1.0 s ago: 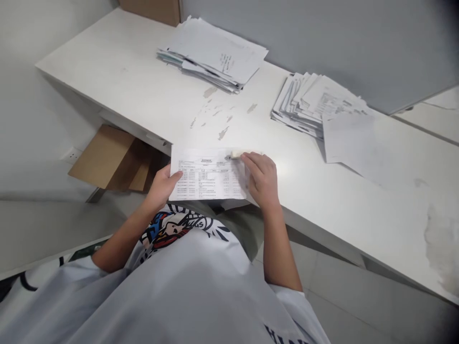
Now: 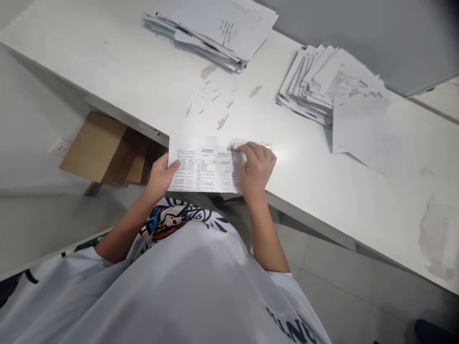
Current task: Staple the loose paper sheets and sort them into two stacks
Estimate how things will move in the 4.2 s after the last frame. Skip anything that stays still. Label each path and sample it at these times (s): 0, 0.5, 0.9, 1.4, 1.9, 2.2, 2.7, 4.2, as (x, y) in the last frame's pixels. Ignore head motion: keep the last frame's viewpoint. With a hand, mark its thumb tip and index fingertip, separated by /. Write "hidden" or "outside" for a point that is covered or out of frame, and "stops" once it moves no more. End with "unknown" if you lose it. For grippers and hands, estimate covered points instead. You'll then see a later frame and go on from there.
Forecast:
cream stapler: (250, 146) (261, 152) (261, 143) (268, 137) (267, 143) (268, 144) (278, 138) (276, 140)
printed sheets with table and logo: (206, 164) (189, 100) outside outside stops
paper sheets with blank top page: (359, 110) (359, 110) (359, 110) (359, 110) (359, 111) (359, 102) (314, 94) (281, 72)
left hand: (182, 161)/(181, 158) (162, 71)/(161, 71) outside (327, 103)/(351, 89) (313, 103)/(324, 109) (310, 105)/(311, 113) (260, 92)/(269, 98) (238, 67)/(247, 63)
right hand: (248, 166)/(235, 151) (253, 168)/(246, 149) (239, 161)/(237, 142) (236, 151)/(240, 139) (236, 151)/(239, 140) (237, 150)/(240, 140) (268, 154)/(282, 139) (326, 104)/(336, 90)

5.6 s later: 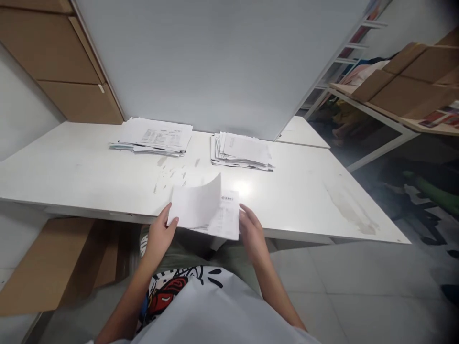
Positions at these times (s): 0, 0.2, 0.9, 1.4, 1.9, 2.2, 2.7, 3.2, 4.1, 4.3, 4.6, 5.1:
paper sheets with blank top page: (205, 208) (210, 221) (201, 189) (198, 206) (200, 207) (188, 211) (183, 201) (184, 205) (197, 208) stops
left hand: (175, 216)/(171, 203) (180, 226)/(178, 211) (178, 188)/(170, 182) (179, 201)/(172, 197) (176, 210)/(171, 207) (166, 213)/(162, 205) (159, 205)/(154, 195) (161, 209)/(158, 197) (173, 210)/(169, 198) (177, 210)/(173, 197) (177, 208)/(171, 194) (175, 206)/(170, 195)
right hand: (240, 211)/(236, 202) (242, 223)/(232, 216) (233, 207)/(241, 190) (234, 213)/(231, 209) (234, 217)/(235, 207) (241, 206)/(241, 195) (233, 202)/(224, 192) (235, 203)/(226, 194) (234, 204)/(224, 195) (233, 205)/(223, 195) (229, 201)/(223, 195) (229, 203)/(220, 197)

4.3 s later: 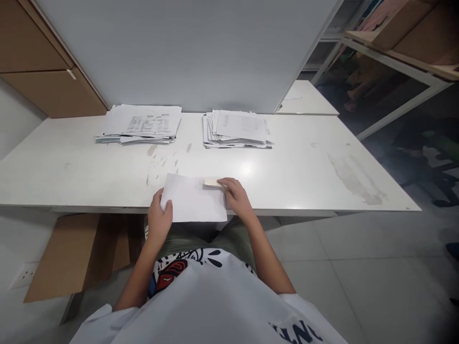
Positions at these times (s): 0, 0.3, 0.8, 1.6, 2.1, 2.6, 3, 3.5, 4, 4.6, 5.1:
cream stapler: (214, 183) (215, 183) (213, 183) (214, 183) (215, 180) (213, 172) (212, 170) (213, 171) (214, 170) (229, 182) (232, 183)
paper sheets with blank top page: (194, 198) (193, 196) (193, 197) (181, 193) (132, 121) (140, 120) stops
printed form sheets: hidden hidden hidden hidden hidden (240, 122) (249, 127) (254, 142) (247, 119) (178, 185) (177, 190)
left hand: (170, 202)/(164, 189) (170, 199)/(162, 186) (168, 198)/(162, 187) (155, 193)/(146, 183) (121, 105)/(105, 102) (200, 121)/(199, 110) (231, 140)/(239, 132) (228, 143)/(240, 135) (213, 116)/(215, 110) (156, 172)/(152, 171) (151, 176)/(153, 175)
right hand: (227, 190)/(216, 182) (223, 187)/(215, 182) (224, 189)/(214, 184) (225, 188)/(216, 181) (226, 189)/(218, 177) (223, 186)/(214, 171) (222, 185)/(214, 169) (223, 185)/(215, 169) (222, 185)/(215, 169) (234, 188)/(229, 176) (210, 213)/(193, 203)

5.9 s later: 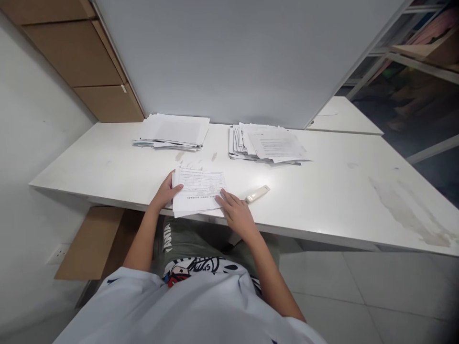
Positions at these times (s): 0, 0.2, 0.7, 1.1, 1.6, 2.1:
printed form sheets: (199, 190) (198, 191) (198, 193) (210, 197) (217, 193) (217, 196)
left hand: (184, 185)/(182, 171) (183, 186)/(183, 172) (181, 189)/(178, 172) (190, 193)/(186, 171) (196, 188)/(191, 167) (197, 193)/(195, 169)
right hand: (227, 209)/(216, 197) (223, 208)/(216, 197) (232, 210)/(219, 200) (260, 198)/(256, 189) stops

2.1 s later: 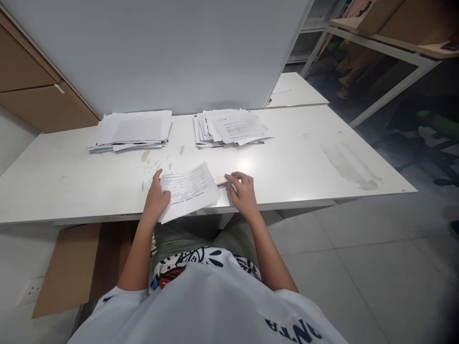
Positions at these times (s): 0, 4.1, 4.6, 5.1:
cream stapler: (225, 181) (212, 197) stops
printed form sheets: (187, 192) (200, 203) stops

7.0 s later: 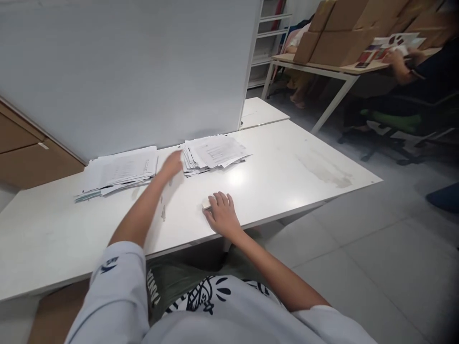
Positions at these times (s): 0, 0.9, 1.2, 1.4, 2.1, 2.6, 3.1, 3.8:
plain white paper sheets: (221, 151) (236, 161) (222, 136) (194, 155) (176, 215) (172, 215) (168, 213) (173, 215)
right hand: (206, 211)/(208, 199) (207, 211)/(207, 199) (207, 211)/(207, 198) (208, 212)/(209, 199) (186, 235)/(183, 215) (173, 246)/(171, 224) (167, 245)/(163, 226) (169, 235)/(154, 227)

